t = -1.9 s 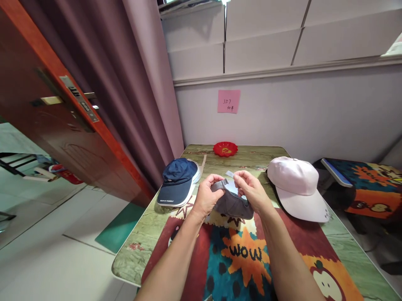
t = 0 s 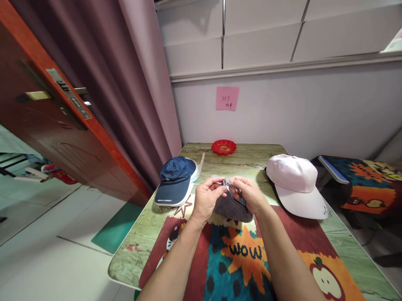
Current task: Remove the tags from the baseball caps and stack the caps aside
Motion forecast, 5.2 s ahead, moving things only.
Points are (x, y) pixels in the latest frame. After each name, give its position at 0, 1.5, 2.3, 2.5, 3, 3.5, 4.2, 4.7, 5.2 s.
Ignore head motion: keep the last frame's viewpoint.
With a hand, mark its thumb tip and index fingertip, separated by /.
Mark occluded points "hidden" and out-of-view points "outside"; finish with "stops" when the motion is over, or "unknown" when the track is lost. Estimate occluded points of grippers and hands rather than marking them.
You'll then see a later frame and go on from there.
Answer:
gray baseball cap with white lettering: (231, 204) (233, 207) (228, 205) (226, 197) (231, 198) stops
left hand: (228, 187)/(226, 179) (228, 185)/(225, 189) (224, 182)/(220, 191) (220, 173)/(216, 180) (227, 183)/(222, 189) (228, 195)/(226, 190) (231, 196)/(229, 192) (230, 195)/(225, 187) (229, 193)/(225, 190)
right hand: (228, 180)/(232, 190) (223, 193)/(224, 187) (231, 202)/(227, 188) (239, 197)/(241, 197) (234, 192)/(232, 185) (225, 188)/(224, 187) (230, 180)/(232, 187) (233, 178)/(237, 184) (231, 183)/(238, 188)

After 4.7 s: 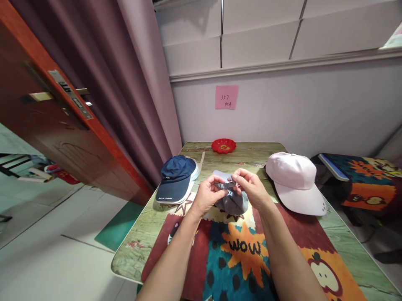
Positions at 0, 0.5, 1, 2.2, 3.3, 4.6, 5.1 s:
left hand: (229, 191)/(224, 183) (228, 190)/(224, 187) (230, 187)/(226, 184) (231, 192)/(228, 187) (226, 191)/(223, 186) (224, 185)/(221, 191) (222, 184)/(221, 191)
right hand: (231, 174)/(235, 181) (230, 179)/(237, 184) (232, 183)/(235, 187) (228, 185)/(233, 187) (228, 190)/(224, 186) (227, 188)/(222, 179) (226, 188)/(225, 182)

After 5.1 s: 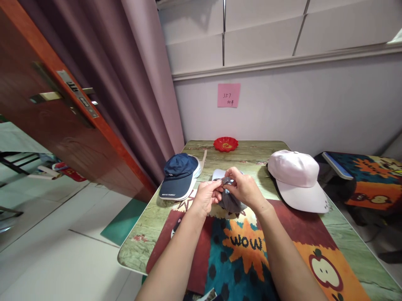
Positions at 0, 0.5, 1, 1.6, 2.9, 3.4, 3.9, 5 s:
gray baseball cap with white lettering: (231, 196) (231, 197) (230, 196) (231, 196) (230, 193) (229, 192) (229, 191) (221, 193)
left hand: (224, 181)/(223, 188) (224, 182)/(222, 187) (215, 182)/(216, 185) (213, 182)/(214, 185) (221, 183)/(224, 187) (220, 201)/(221, 183) unknown
right hand: (228, 185)/(226, 179) (229, 186)/(228, 182) (231, 188)/(227, 179) (224, 188)/(226, 186) (231, 180)/(236, 190) (230, 182)/(234, 191) (244, 201)/(243, 197) (243, 167)/(231, 169)

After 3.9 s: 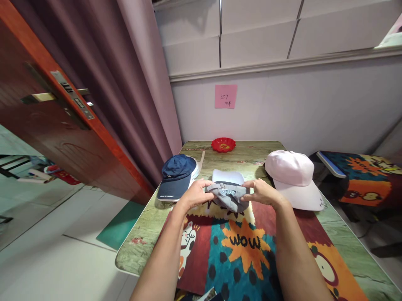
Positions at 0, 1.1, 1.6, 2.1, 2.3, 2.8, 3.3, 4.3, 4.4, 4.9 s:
gray baseball cap with white lettering: (227, 191) (220, 194) (214, 181) (271, 156) (291, 147) (295, 169) (292, 169) (293, 173) (291, 175) (293, 178)
right hand: (243, 201)/(241, 197) (241, 168)/(229, 169) (236, 193)/(235, 188) unknown

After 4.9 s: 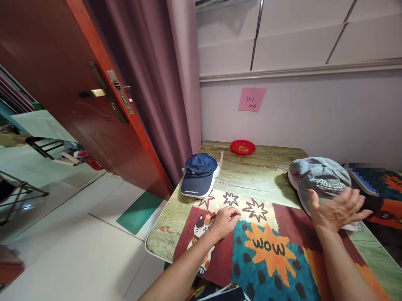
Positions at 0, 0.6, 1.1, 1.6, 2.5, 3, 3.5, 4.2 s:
navy blue baseball cap: (199, 173) (199, 173) (200, 173) (204, 162) (223, 169) (239, 171) (258, 174) (252, 179)
left hand: (237, 216)/(242, 218) (209, 171)/(209, 171) (196, 159)/(194, 160) (199, 148)/(199, 149) (217, 163)/(208, 160) (236, 169)/(230, 170) (232, 171)/(235, 168) (238, 173)/(241, 173)
right hand: (307, 190)/(346, 187) (262, 185)/(259, 187) (259, 183)/(257, 187) (260, 183)/(258, 186) (260, 182)/(257, 184) (259, 180)/(254, 183) (270, 179)/(268, 177) (272, 182)/(266, 171)

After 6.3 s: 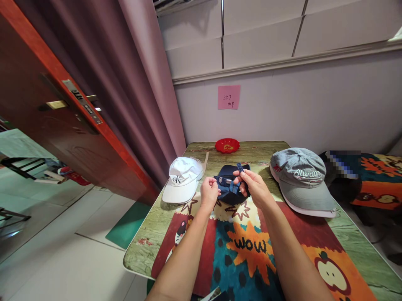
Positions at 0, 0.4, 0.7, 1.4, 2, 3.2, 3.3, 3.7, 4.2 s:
navy blue baseball cap: (232, 184) (237, 183) (238, 184) (234, 181) (231, 183) (226, 192) (230, 190) (229, 189) (229, 192)
left hand: (216, 183)/(216, 181) (227, 186)/(229, 185) (232, 186)/(235, 183) (232, 187)/(233, 188) (215, 183)/(218, 179) (216, 184)/(218, 182) (225, 190)/(229, 187) (228, 200)/(230, 190) (222, 187)/(217, 185)
right hand: (239, 172)/(235, 175) (236, 182)/(235, 185) (241, 176)/(238, 179) (247, 169)/(247, 170) (236, 171)/(238, 177) (229, 174)/(231, 181) (232, 173)/(234, 180) (235, 172)/(237, 178) (228, 178)/(230, 184)

